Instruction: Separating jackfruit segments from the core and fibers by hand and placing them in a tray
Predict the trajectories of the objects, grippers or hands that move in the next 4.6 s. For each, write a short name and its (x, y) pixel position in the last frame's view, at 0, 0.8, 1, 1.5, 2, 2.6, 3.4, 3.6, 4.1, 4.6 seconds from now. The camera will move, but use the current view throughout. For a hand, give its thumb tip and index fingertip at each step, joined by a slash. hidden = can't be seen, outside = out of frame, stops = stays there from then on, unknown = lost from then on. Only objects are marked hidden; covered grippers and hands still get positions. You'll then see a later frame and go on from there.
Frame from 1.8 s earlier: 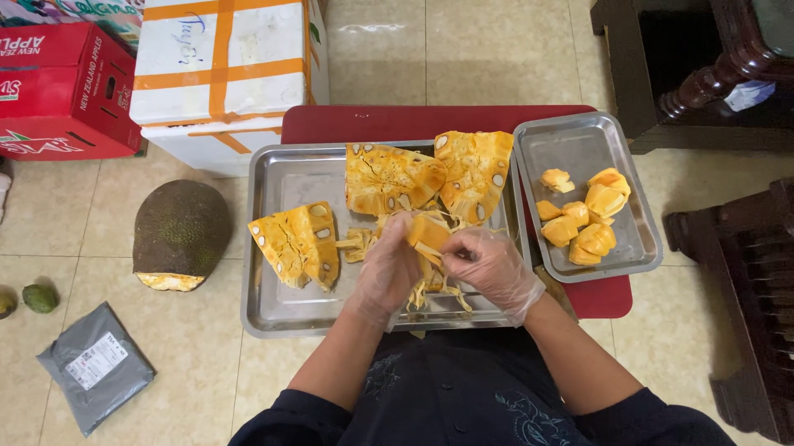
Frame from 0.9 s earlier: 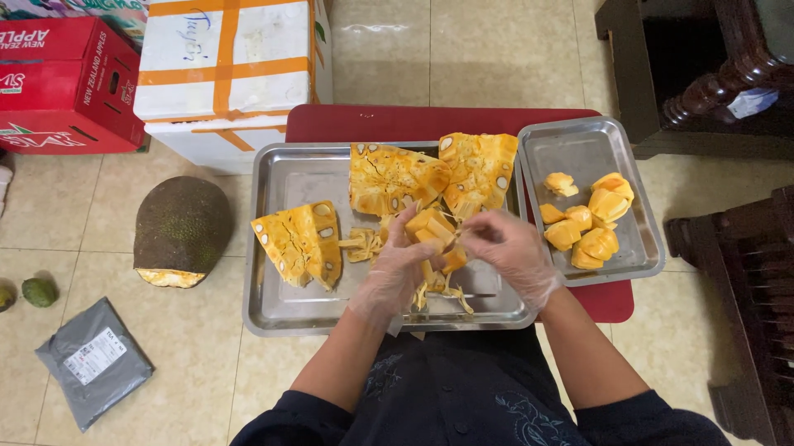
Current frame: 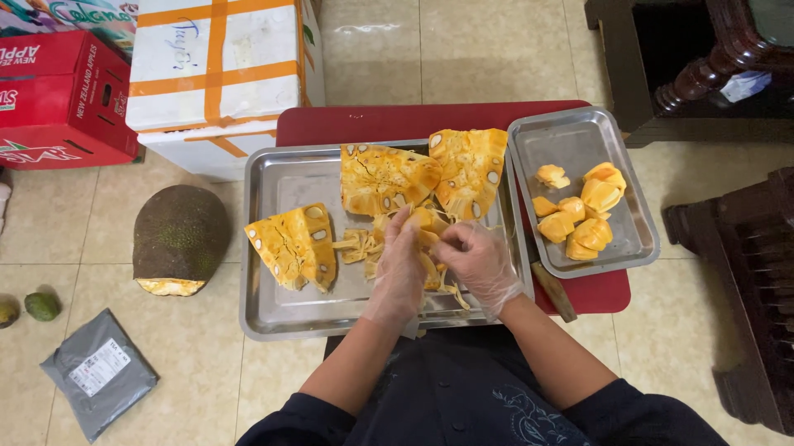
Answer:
yellow jackfruit pod: (423, 225) (402, 231) (405, 232) (403, 234) (396, 236) (391, 221) (400, 225) (405, 226) (412, 230) (413, 227)
left hand: (413, 224)/(410, 209) (383, 229)/(381, 217) (385, 231)/(383, 219) (382, 230)/(387, 218) (374, 237)/(382, 223) (372, 219)/(386, 205) (398, 229)/(389, 206) (405, 233)/(392, 209) (413, 236)/(402, 213) (394, 231)/(393, 213)
right hand: (428, 243)/(440, 245) (576, 205)/(577, 203) (571, 214)/(566, 212) (569, 206)/(575, 214) (574, 201)/(577, 202) (455, 226)/(468, 237) (421, 229)/(421, 211) (424, 227)/(425, 215) (431, 228)/(432, 222) (452, 221)/(447, 213)

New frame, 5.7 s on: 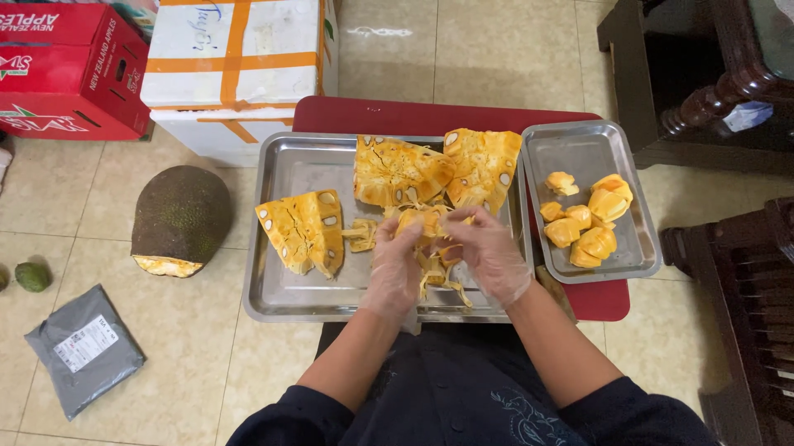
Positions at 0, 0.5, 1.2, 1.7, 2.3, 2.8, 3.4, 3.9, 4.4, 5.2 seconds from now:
yellow jackfruit pod: (421, 223) (420, 228) (416, 230) (410, 238) (416, 229) (428, 220) (428, 216) (426, 215) (426, 216) (409, 219)
left hand: (420, 225)/(397, 221) (409, 222)/(414, 212) (409, 222)/(398, 215) (406, 222)/(396, 220) (401, 217)/(400, 209) (418, 206)/(412, 196) (441, 231)/(413, 194) (441, 234)/(413, 194) (441, 235)/(414, 200) (398, 215)/(398, 198)
right hand: (448, 225)/(448, 213) (445, 255)/(440, 242) (436, 264)/(433, 255) (427, 267)/(428, 266) (462, 230)/(451, 226) (437, 240)/(441, 219) (447, 207)/(450, 191) (437, 234)/(440, 198) (431, 230)/(437, 195) (453, 229)/(447, 204)

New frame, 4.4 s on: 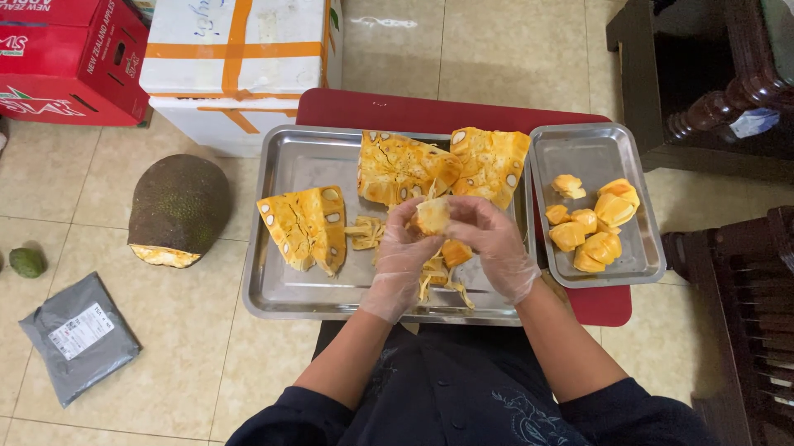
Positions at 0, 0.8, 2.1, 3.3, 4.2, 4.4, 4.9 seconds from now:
yellow jackfruit pod: (432, 217) (415, 219) (425, 237) (418, 243) (410, 238) (406, 241) (408, 231)
left hand: (447, 237)/(420, 200) (403, 215)/(403, 197) (424, 228)/(420, 209) (419, 237)/(418, 213) (425, 240)/(418, 206) (425, 247)/(401, 195) (415, 249)/(386, 197)
right hand: (438, 232)/(443, 196) (458, 231)/(453, 205) (463, 204)/(467, 209) (434, 237)/(435, 231) (424, 243)/(413, 222) (426, 238)/(424, 236) (418, 242)/(418, 232)

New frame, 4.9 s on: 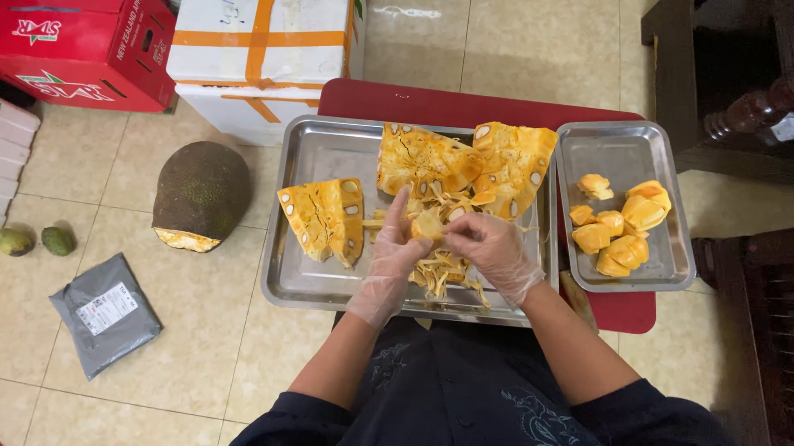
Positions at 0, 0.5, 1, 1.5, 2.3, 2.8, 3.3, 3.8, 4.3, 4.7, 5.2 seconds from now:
yellow jackfruit pod: (427, 228) (414, 230) (427, 244) (430, 247) (430, 253) (428, 249) (442, 238) (436, 233) (422, 237) (429, 238) (429, 242)
left hand: (433, 247)/(405, 192) (414, 238)/(391, 194) (410, 231)/(421, 200) (423, 246)/(439, 220) (429, 253)/(445, 225) (425, 252)/(439, 224) (425, 225)/(431, 214) (452, 255)/(428, 207) (416, 242)/(424, 209) (426, 246)/(426, 209) (430, 243)/(429, 213)
right hand: (436, 239)/(437, 230) (462, 235)/(462, 228) (441, 238)/(441, 231) (437, 250)/(442, 242) (447, 254)/(447, 245) (446, 249)/(444, 229) (459, 245)/(462, 215) (460, 244)/(461, 213) (455, 238)/(461, 241) (448, 242)/(447, 233) (451, 238)/(453, 240)

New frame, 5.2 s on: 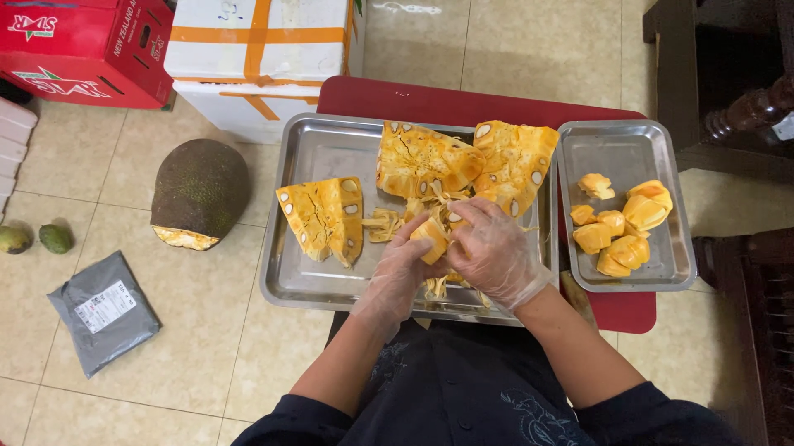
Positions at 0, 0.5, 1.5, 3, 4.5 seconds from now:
yellow jackfruit pod: (429, 240) (433, 257) (414, 227) (562, 208) (617, 209)
left hand: (430, 242)/(429, 212) (422, 260)/(434, 214) (413, 240)/(399, 205) (431, 219)/(401, 180) (415, 238)/(413, 221)
right hand: (451, 237)/(453, 239) (475, 221)/(474, 222) (447, 263)/(441, 245) (546, 229)/(589, 176) (450, 241)/(474, 235)

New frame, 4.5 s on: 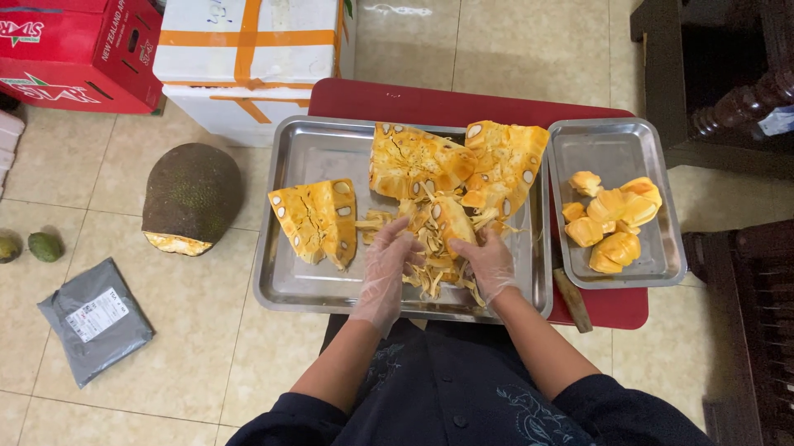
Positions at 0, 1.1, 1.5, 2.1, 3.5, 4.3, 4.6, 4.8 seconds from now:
small jackfruit chunk with cut seeds: (454, 225) (434, 230) (434, 248) (439, 250) (428, 236) (427, 243) stops
left hand: (409, 239)/(408, 221) (445, 252)/(431, 210) (417, 232)/(442, 224) (392, 235)/(431, 211) (440, 255)/(423, 215) (428, 238)/(425, 224) (427, 240)/(420, 231) (433, 245)/(426, 229)
right hand: (445, 240)/(468, 234) (477, 229)/(486, 212) (476, 228)/(456, 197) (466, 243)/(462, 209) (449, 264)/(449, 203) (460, 259)/(449, 245) (449, 254)/(456, 245) (454, 248)/(453, 242)

